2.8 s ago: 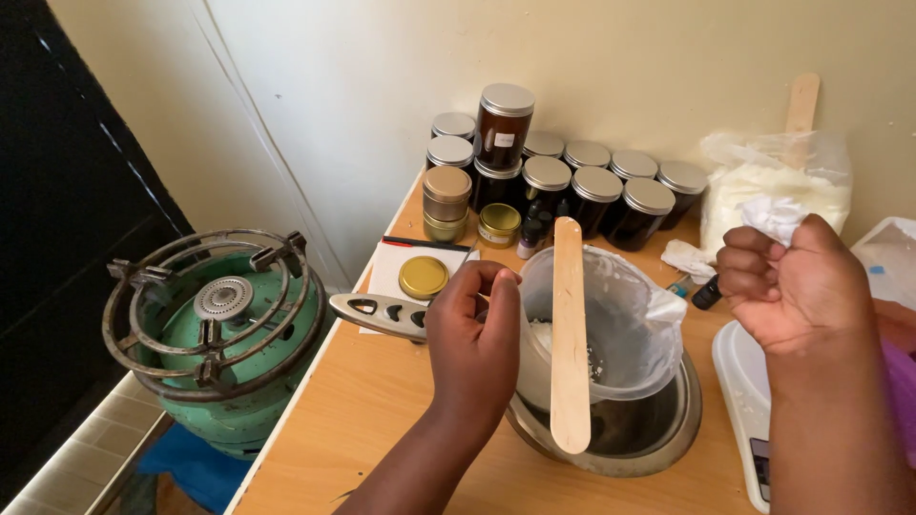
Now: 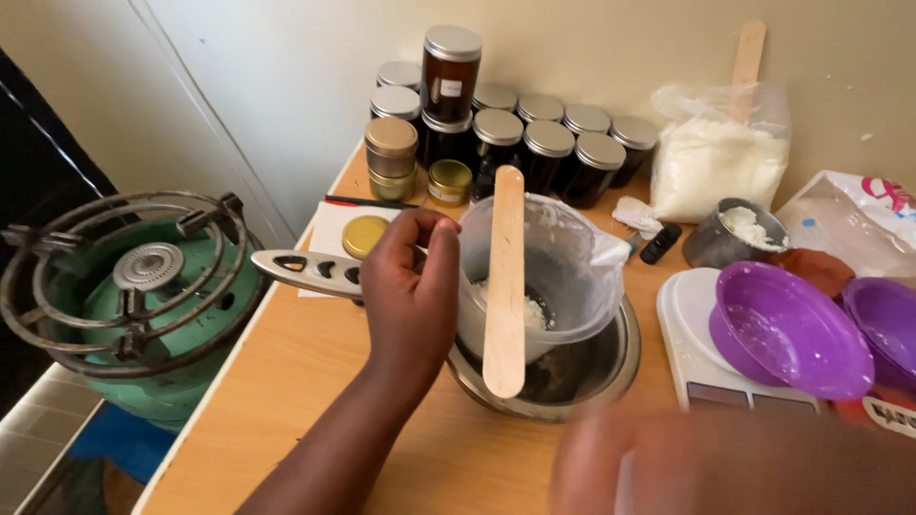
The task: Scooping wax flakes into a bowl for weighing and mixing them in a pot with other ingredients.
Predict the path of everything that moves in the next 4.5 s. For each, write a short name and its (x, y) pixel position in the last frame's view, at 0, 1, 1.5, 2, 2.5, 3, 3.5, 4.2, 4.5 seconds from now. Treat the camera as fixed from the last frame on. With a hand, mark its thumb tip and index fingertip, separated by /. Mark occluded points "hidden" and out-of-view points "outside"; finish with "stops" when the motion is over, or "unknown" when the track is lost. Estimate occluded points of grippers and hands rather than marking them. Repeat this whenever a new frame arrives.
wooden stirring stick: (505, 282) (506, 284) (510, 288) (509, 291) (518, 299) (591, 244) (711, 224) (579, 267) (556, 308)
clear plastic jug with wax flakes: (541, 280) (538, 277) (541, 276) (540, 281) (541, 295) (543, 291) (551, 289) (550, 317) (548, 316)
crumpled white tissue: (625, 482) (825, 175) (711, 193) (631, 206) stops
left hand: (443, 224)/(458, 229) (447, 224)/(459, 247) (448, 227)/(463, 246) (446, 229)/(459, 250) (457, 233)/(465, 255) (465, 240)/(474, 243) (488, 257)/(472, 262) (482, 276)/(476, 276) (495, 270)/(506, 256)
right hand: outside/(852, 256) (809, 180)/(816, 118) (660, 204)/(634, 196) (667, 163)/(667, 149) (534, 452)/(490, 325) (617, 282)/(589, 250) (761, 199)/(775, 201) (594, 242)/(581, 197) (557, 278)/(549, 285)

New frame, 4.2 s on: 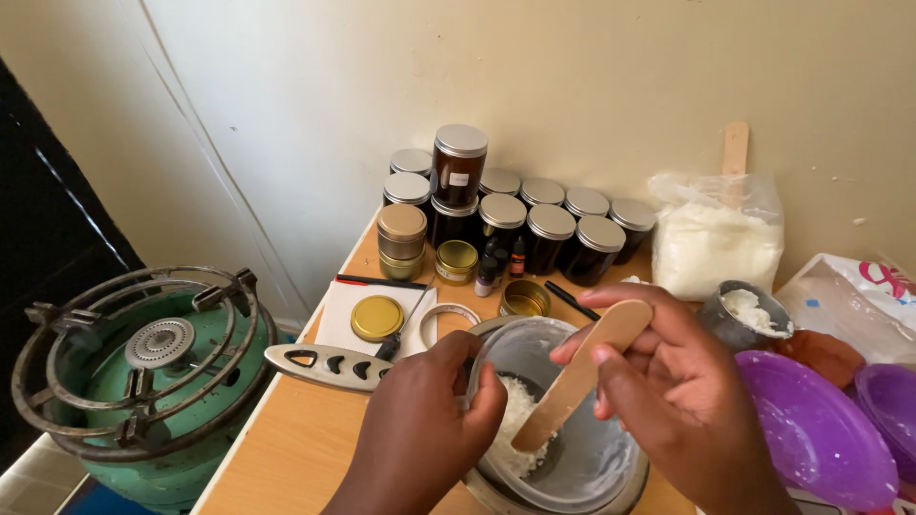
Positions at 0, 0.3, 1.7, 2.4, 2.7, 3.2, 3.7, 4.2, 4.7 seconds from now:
wooden stirring stick: (581, 376) (560, 417) (547, 363) (552, 376) (588, 356) (545, 366) (539, 399) (537, 425) (574, 360)
clear plastic jug with wax flakes: (555, 418) (553, 421) (540, 409) (528, 406) (527, 401) (524, 409) (527, 408) (528, 404) (539, 407)
left hand: (487, 374)/(481, 372) (500, 373)/(510, 354) (502, 340)/(509, 339) (490, 331)/(497, 336) (484, 325)/(469, 363) (491, 331)/(460, 371) (491, 333)/(496, 343) (492, 332)/(465, 367) (495, 340)/(479, 364)
right hand: (595, 353)/(581, 306) (560, 387)/(553, 391) (559, 359)/(535, 353) (556, 361)/(541, 359) (607, 337)/(589, 337) (555, 346)/(541, 351) (549, 358)/(529, 381) (541, 414)/(525, 420) (585, 340)/(570, 341)

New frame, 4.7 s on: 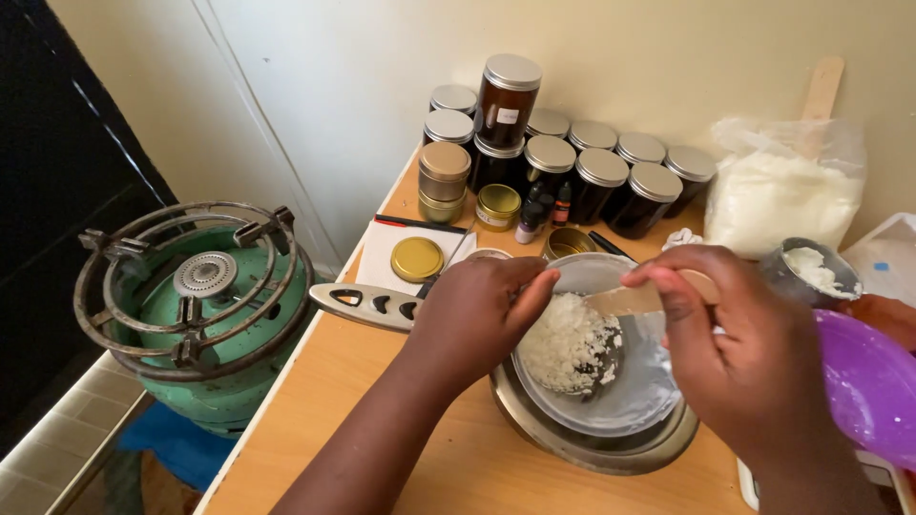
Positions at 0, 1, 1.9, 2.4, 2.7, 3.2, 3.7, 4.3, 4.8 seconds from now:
wooden stirring stick: (644, 298) (625, 311) (593, 309) (629, 307) (609, 331) (619, 300) (605, 321) (619, 319) (633, 311)
left hand: (553, 277)/(532, 302) (556, 272)/(550, 293) (557, 279)/(529, 312) (556, 278)/(539, 303) (555, 273)/(512, 310) (554, 274)/(525, 310) (556, 276)/(525, 310) (556, 274)/(526, 311) (553, 272)/(537, 302)
right hand: (660, 277)/(641, 278) (662, 304)/(639, 302) (605, 297)/(585, 303) (655, 313)/(624, 305) (617, 302)/(603, 315) (654, 270)/(633, 274) (614, 320)/(600, 301) (640, 307)/(621, 290) (647, 302)/(625, 303)

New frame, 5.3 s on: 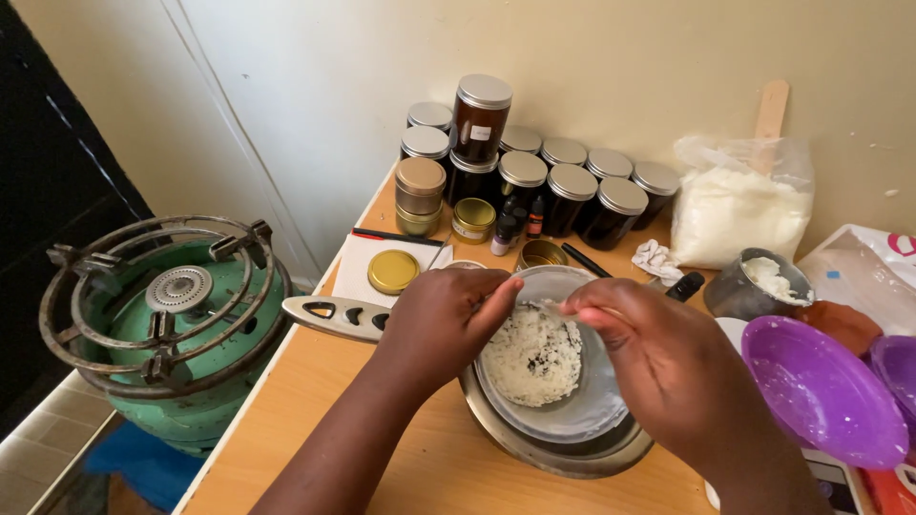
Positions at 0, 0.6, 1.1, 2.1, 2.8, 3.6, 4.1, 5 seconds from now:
wooden stirring stick: (575, 310) (598, 306) (584, 291) (619, 299) (578, 337) (566, 327) (583, 317) (578, 325)
clear plastic jug with wax flakes: (554, 356) (558, 335) (572, 347) (571, 340) (572, 342) stops
left hand: (520, 283)/(489, 318) (519, 264)/(471, 290) (555, 267)/(503, 280) (557, 263)/(524, 287) (556, 265)/(520, 288) (554, 268)/(512, 291) (556, 269)/(522, 300) (555, 270)/(521, 294)
right hand: (593, 317)/(570, 303) (613, 282)/(598, 280) (623, 250)/(607, 257) (632, 277)/(609, 282) (589, 313)/(557, 330) (577, 314)/(548, 322) (579, 322)/(556, 327) (571, 329)/(560, 334)

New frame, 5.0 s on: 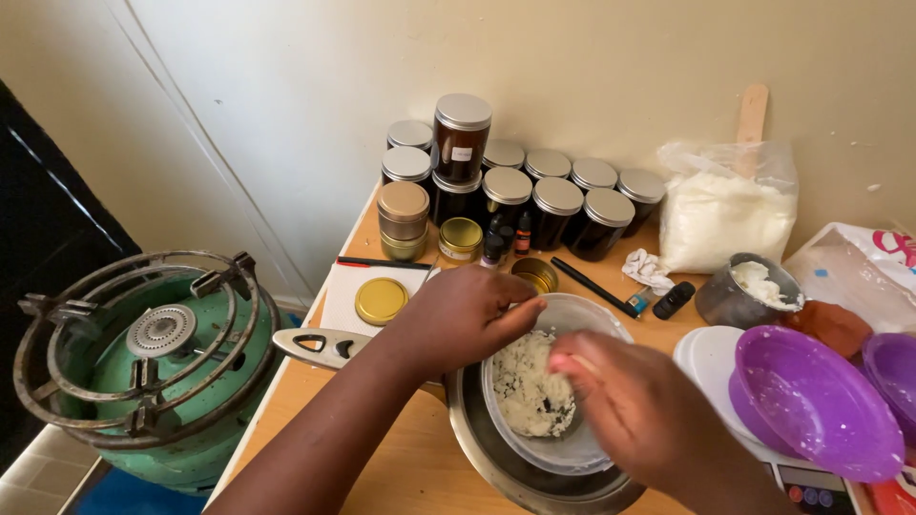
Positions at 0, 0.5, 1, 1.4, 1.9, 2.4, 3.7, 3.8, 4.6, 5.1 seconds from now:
wooden stirring stick: (570, 365) (561, 352) (560, 382) (600, 373) (592, 388) (567, 383) (562, 380) (559, 395) (613, 393) (578, 372)
right hand: (562, 371)/(552, 374) (578, 338)/(551, 341) (575, 368)/(546, 375) (613, 379)/(580, 379) (606, 401)/(586, 393) (579, 368)/(550, 378) (576, 361)/(558, 359) (554, 381)/(544, 401) (634, 409)/(603, 402) (575, 377)/(551, 378)

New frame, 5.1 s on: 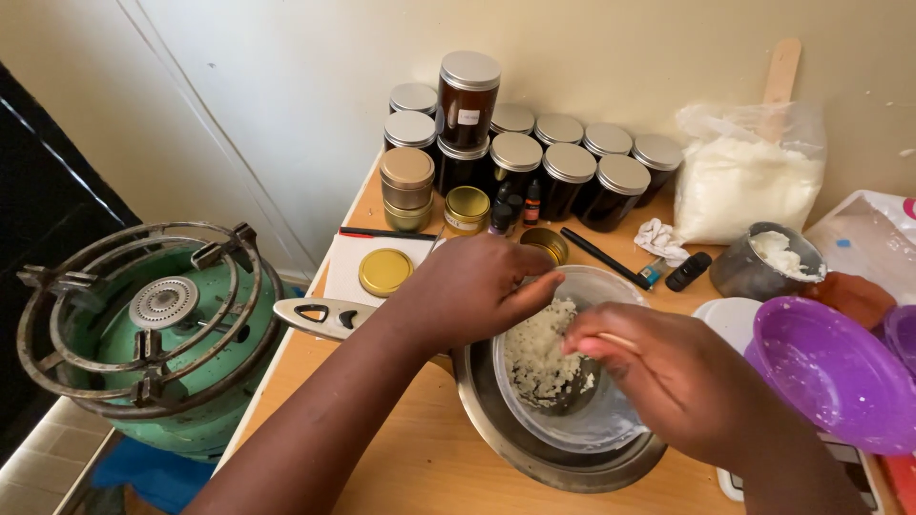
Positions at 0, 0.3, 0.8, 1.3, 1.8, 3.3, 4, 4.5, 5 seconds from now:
wooden stirring stick: (594, 343) (600, 322) (607, 329) (615, 375) (614, 359) (628, 321) (614, 330) (593, 316) (596, 326)
right hand: (591, 349)/(565, 350) (609, 341)/(575, 322) (621, 330)/(593, 325) (613, 399)/(611, 403) (603, 386)/(598, 377) (652, 329)/(632, 314) (611, 320)/(600, 310) (598, 311)/(574, 303) (619, 339)/(590, 322)

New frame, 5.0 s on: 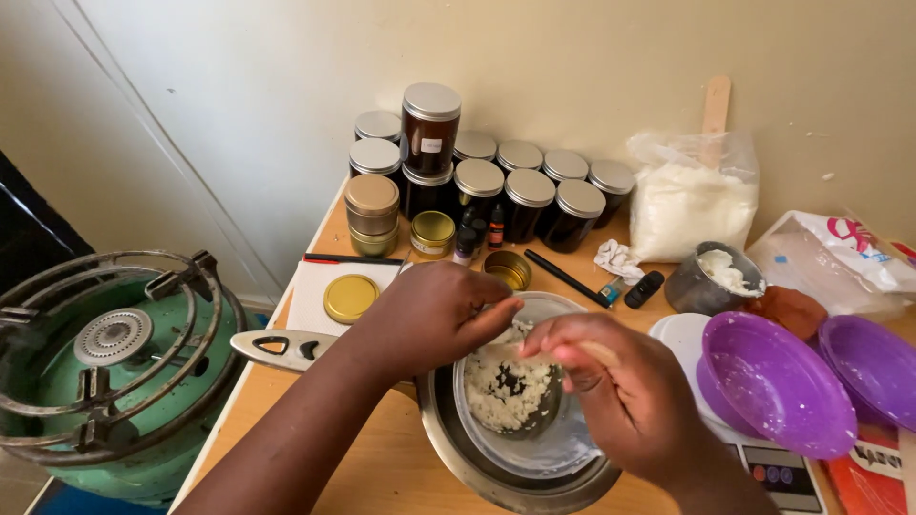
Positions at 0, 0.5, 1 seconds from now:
wooden stirring stick: (551, 351) (553, 392) (563, 341)
right hand: (572, 362)/(545, 347) (567, 382)/(542, 388) (577, 355)/(552, 337)

